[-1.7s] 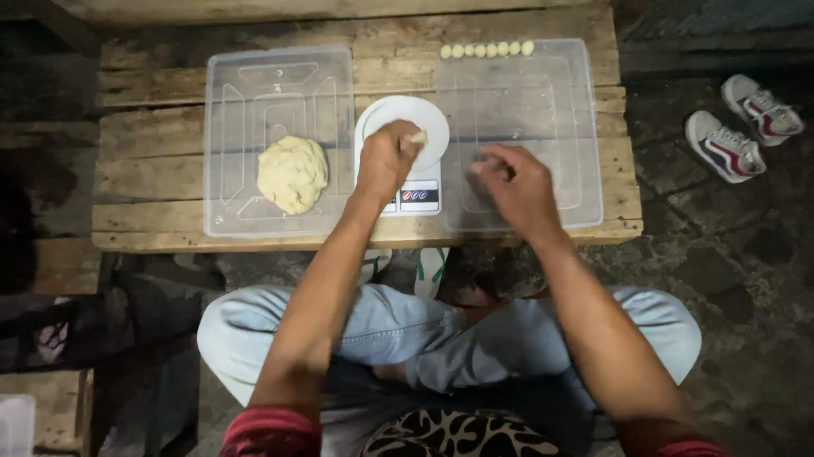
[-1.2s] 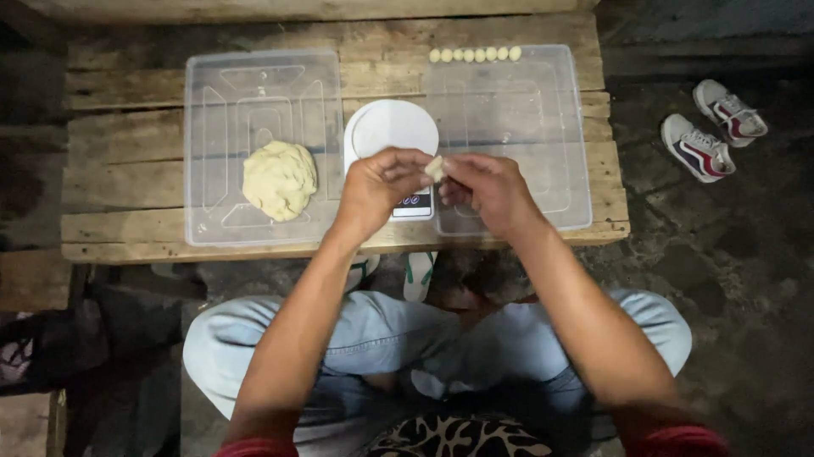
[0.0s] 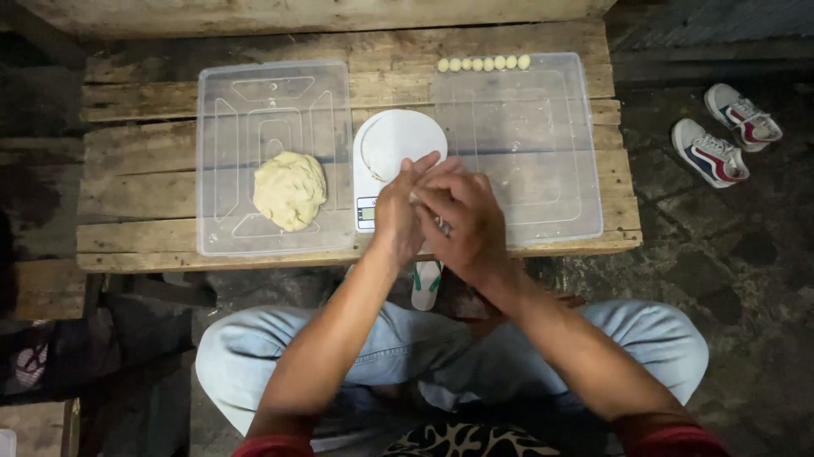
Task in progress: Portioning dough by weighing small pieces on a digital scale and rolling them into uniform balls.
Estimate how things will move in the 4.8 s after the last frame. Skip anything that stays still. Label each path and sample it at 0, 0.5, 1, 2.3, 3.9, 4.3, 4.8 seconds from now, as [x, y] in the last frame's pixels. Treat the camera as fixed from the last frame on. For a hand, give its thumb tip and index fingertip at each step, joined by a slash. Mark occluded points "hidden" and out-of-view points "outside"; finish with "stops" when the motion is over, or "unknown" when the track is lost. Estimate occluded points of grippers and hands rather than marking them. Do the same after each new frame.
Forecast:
small dough ball: [415, 198] [424, 214] [433, 231] hidden hidden hidden [441, 193]
left hand: [406, 161]/[437, 152] [403, 186]/[432, 159] [400, 176]/[443, 169] [396, 186]/[432, 167] [411, 189]/[442, 186] [414, 167]/[453, 161] [451, 203]/[455, 178]
right hand: [418, 203]/[414, 186] [405, 231]/[406, 164] [453, 198]/[461, 148] [399, 279]/[380, 218] [430, 215]/[416, 163] [433, 216]/[429, 159] [655, 135]/[638, 89]

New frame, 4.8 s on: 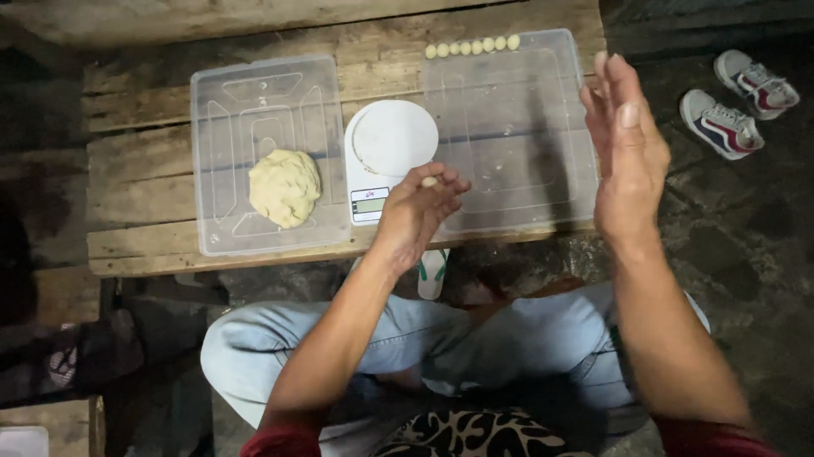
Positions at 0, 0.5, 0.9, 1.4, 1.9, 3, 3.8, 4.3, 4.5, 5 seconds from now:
small dough ball: [429, 182] [495, 75] [527, 37] [533, 41] [528, 45] [515, 32] stops
left hand: [440, 192]/[443, 166] [505, 85]/[501, 70] [528, 49]/[534, 23] [527, 52]/[530, 25] [522, 49]/[534, 37] [294, 143]/[291, 140] [285, 214]/[260, 217] [281, 212]/[265, 214] [277, 210]/[267, 210] [259, 206]/[260, 210]
right hand: [636, 109]/[620, 61] [785, 83]/[720, 58] [791, 97]/[729, 73] [800, 104]/[733, 78] [796, 105]/[732, 79] [683, 92]/[667, 82] [603, 107]/[595, 99] [590, 110]/[581, 102] stops

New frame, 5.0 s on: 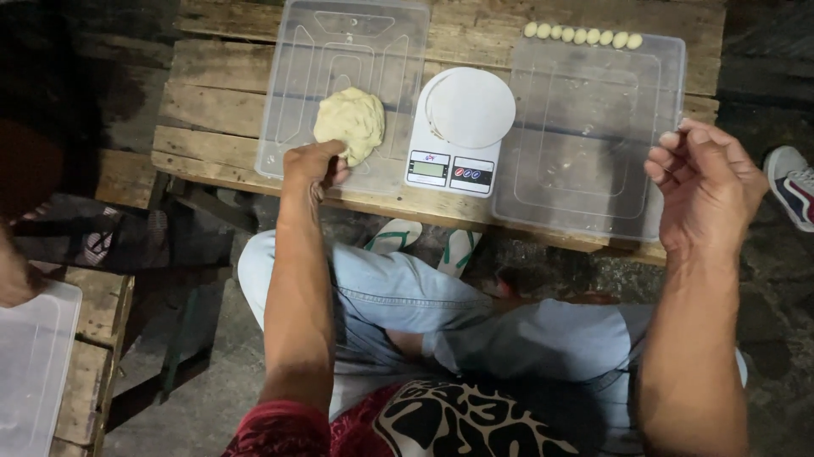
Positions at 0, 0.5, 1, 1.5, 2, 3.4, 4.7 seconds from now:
small dough ball: [341, 160] [418, 127] [488, 94] hidden hidden hidden hidden
left hand: [340, 143]/[339, 148] [421, 136]/[412, 116] [481, 104]/[481, 96] [542, 151]/[530, 133] [505, 140]/[475, 56] [495, 137]/[462, 59] [529, 192]/[535, 161]
right hand: [700, 134]/[694, 123] [698, 136]/[693, 125] [672, 140]/[667, 128] [578, 143]/[571, 137] [606, 142]/[595, 132] [608, 140]/[595, 132] [529, 166]/[524, 155]

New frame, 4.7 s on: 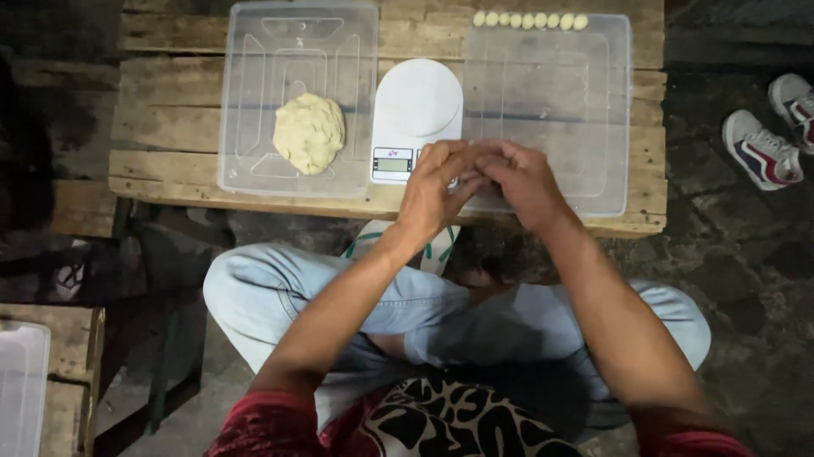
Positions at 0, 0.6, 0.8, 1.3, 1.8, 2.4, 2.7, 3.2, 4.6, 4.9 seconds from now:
small dough ball: hidden [421, 111] [416, 109] [416, 109] [416, 109] [416, 109] [416, 109] [425, 110] [471, 164] [477, 180]
left hand: [480, 186]/[481, 155] [413, 113]/[412, 106] [403, 107]/[400, 92] [297, 155]/[286, 138] [309, 156]/[299, 155] [333, 137]/[333, 129] [408, 116]/[403, 106] [414, 114]/[414, 100] [462, 167]/[460, 161] [472, 175]/[475, 172]
right hand: [477, 160]/[472, 150] [483, 145]/[474, 146] [494, 142]/[486, 140] [501, 141]/[498, 133] [493, 145]/[490, 137] [497, 142]/[493, 135] [500, 143]/[495, 136] [504, 140]/[499, 133] [474, 176]/[473, 173] [490, 179]/[482, 185]

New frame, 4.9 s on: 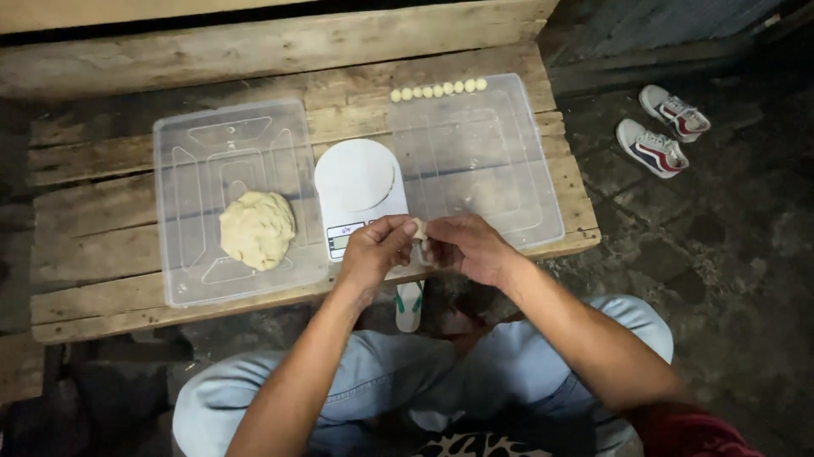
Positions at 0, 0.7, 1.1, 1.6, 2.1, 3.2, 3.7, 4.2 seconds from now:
small dough ball: [418, 228] [390, 231] [374, 236] hidden hidden hidden hidden hidden
left hand: [412, 227]/[415, 222] [386, 215]/[397, 236] [360, 208]/[380, 186] [348, 230]/[374, 185] [365, 247]/[408, 240] [354, 223]/[373, 204] [342, 209]/[388, 175] [388, 236]/[405, 230]
right hand: [431, 224]/[425, 230] [397, 229]/[387, 206] [373, 241]/[376, 231] [350, 297]/[328, 235] [370, 264]/[348, 211] [362, 249]/[340, 204] [352, 279]/[329, 234] [375, 224]/[362, 173]

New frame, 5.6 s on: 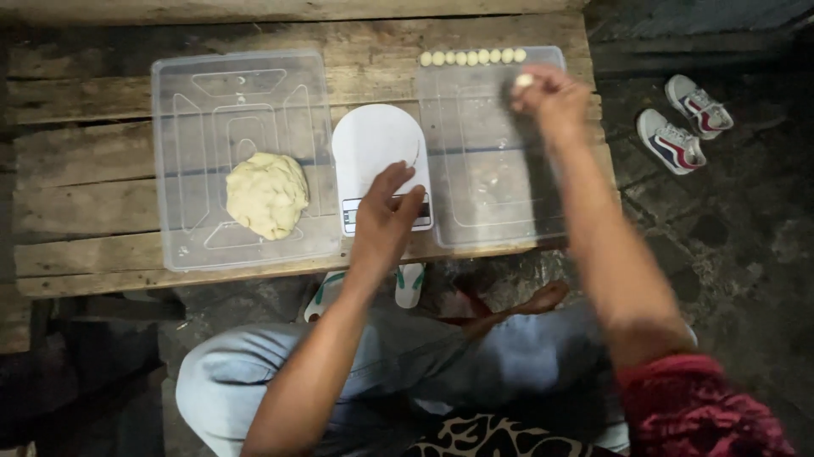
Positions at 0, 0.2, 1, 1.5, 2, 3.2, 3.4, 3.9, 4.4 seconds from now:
small dough ball: [524, 81] [543, 50] [519, 46] [509, 57] stops
small pinch of dough: hidden hidden hidden hidden hidden hidden hidden [223, 199] [260, 189]
left hand: [417, 193]/[402, 165] [423, 196]/[412, 170] [422, 202]/[412, 173] [418, 201]/[408, 178] [224, 184]/[236, 179] [255, 191]/[241, 189] [245, 186]/[238, 183] [222, 188]/[213, 181] [251, 184]/[242, 171]
right hand: [516, 94]/[522, 71] [544, 66]/[550, 42] [542, 60]/[544, 40] [545, 67]/[557, 27] [505, 153]/[512, 125] [417, 237]/[413, 210] stops

